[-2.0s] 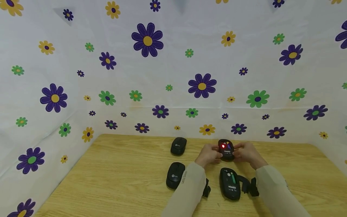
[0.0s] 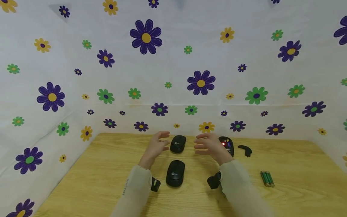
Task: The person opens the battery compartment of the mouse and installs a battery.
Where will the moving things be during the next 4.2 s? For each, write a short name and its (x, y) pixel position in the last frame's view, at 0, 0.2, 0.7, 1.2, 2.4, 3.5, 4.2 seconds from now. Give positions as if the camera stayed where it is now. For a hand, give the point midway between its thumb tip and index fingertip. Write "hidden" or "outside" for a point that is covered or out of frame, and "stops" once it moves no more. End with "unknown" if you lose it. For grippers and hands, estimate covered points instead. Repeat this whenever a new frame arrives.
black wireless mouse: (178, 144) (178, 144) (178, 144) (178, 144) (180, 140) (184, 139) (191, 144)
left hand: (171, 136) (168, 135) (167, 138) (169, 136) (177, 135) (180, 135) (186, 139)
right hand: (196, 138) (191, 139) (187, 141) (184, 139) (185, 137) (189, 134) (196, 139)

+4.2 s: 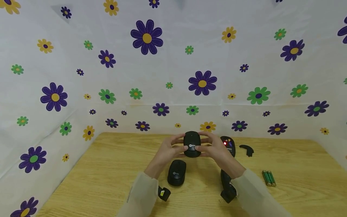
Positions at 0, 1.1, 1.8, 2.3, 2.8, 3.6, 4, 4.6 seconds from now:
black wireless mouse: (192, 144) (202, 158) (212, 173) (213, 175) (211, 175) (213, 176) (210, 175) (213, 176)
left hand: (187, 140) (196, 152) (206, 165) (206, 168) (205, 169) (207, 168) (205, 169) (208, 170)
right hand: (197, 139) (207, 153) (218, 165) (219, 167) (218, 167) (216, 166) (217, 169) (220, 162)

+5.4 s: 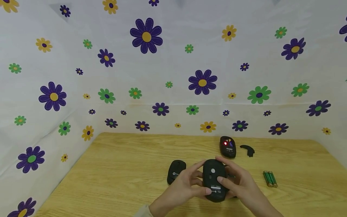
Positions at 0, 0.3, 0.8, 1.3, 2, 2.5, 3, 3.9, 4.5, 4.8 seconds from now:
black wireless mouse: (215, 180) (215, 181) (216, 181) (216, 182) (214, 182) (210, 182) (205, 182) (201, 180) stops
black battery cover: (216, 166) (216, 167) (217, 167) (217, 167) (217, 163) (217, 145) (212, 135) (201, 136) (200, 140) (199, 143)
left hand: (209, 171) (210, 172) (211, 173) (211, 174) (209, 173) (206, 173) (200, 173) (197, 171) stops
right hand: (216, 165) (216, 166) (217, 167) (218, 167) (217, 163) (220, 144) (215, 134) (205, 134) (203, 138) (202, 140)

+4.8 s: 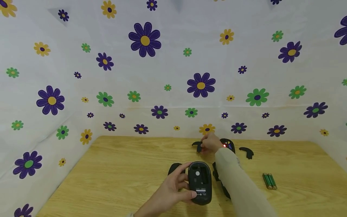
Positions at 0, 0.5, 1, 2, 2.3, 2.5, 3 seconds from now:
right hand: (201, 143) (204, 141) (212, 139) (231, 146) (236, 147) (239, 149) (249, 152)

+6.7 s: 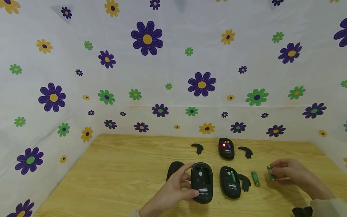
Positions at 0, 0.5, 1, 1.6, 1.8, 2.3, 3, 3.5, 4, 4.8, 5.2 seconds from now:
black wireless mouse: (202, 183) (203, 181) (206, 180) (209, 180) (210, 180) (214, 182) (215, 182) (217, 182) (217, 181) (215, 184) (216, 184)
green AA battery: (271, 172) (263, 170) (256, 167) (246, 166) (244, 166) (237, 168) (228, 168) (223, 172) (221, 174) (220, 177) (220, 178)
left hand: (198, 174) (198, 173) (201, 172) (204, 172) (205, 172) (209, 174) (210, 173) (211, 173) (211, 172) (211, 175) (211, 175)
right hand: (268, 168) (261, 164) (254, 162) (243, 160) (241, 160) (234, 161) (226, 162) (222, 164) (223, 161) (215, 167) (215, 167)

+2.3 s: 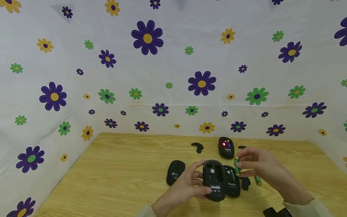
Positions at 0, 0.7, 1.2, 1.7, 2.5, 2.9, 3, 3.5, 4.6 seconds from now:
green AA battery: (237, 166) (228, 166) (223, 170) (221, 172) (220, 176) stops
right hand: (234, 159) (227, 160) (222, 162) (223, 159) (215, 165) (215, 165) (215, 165) (216, 167) (217, 169)

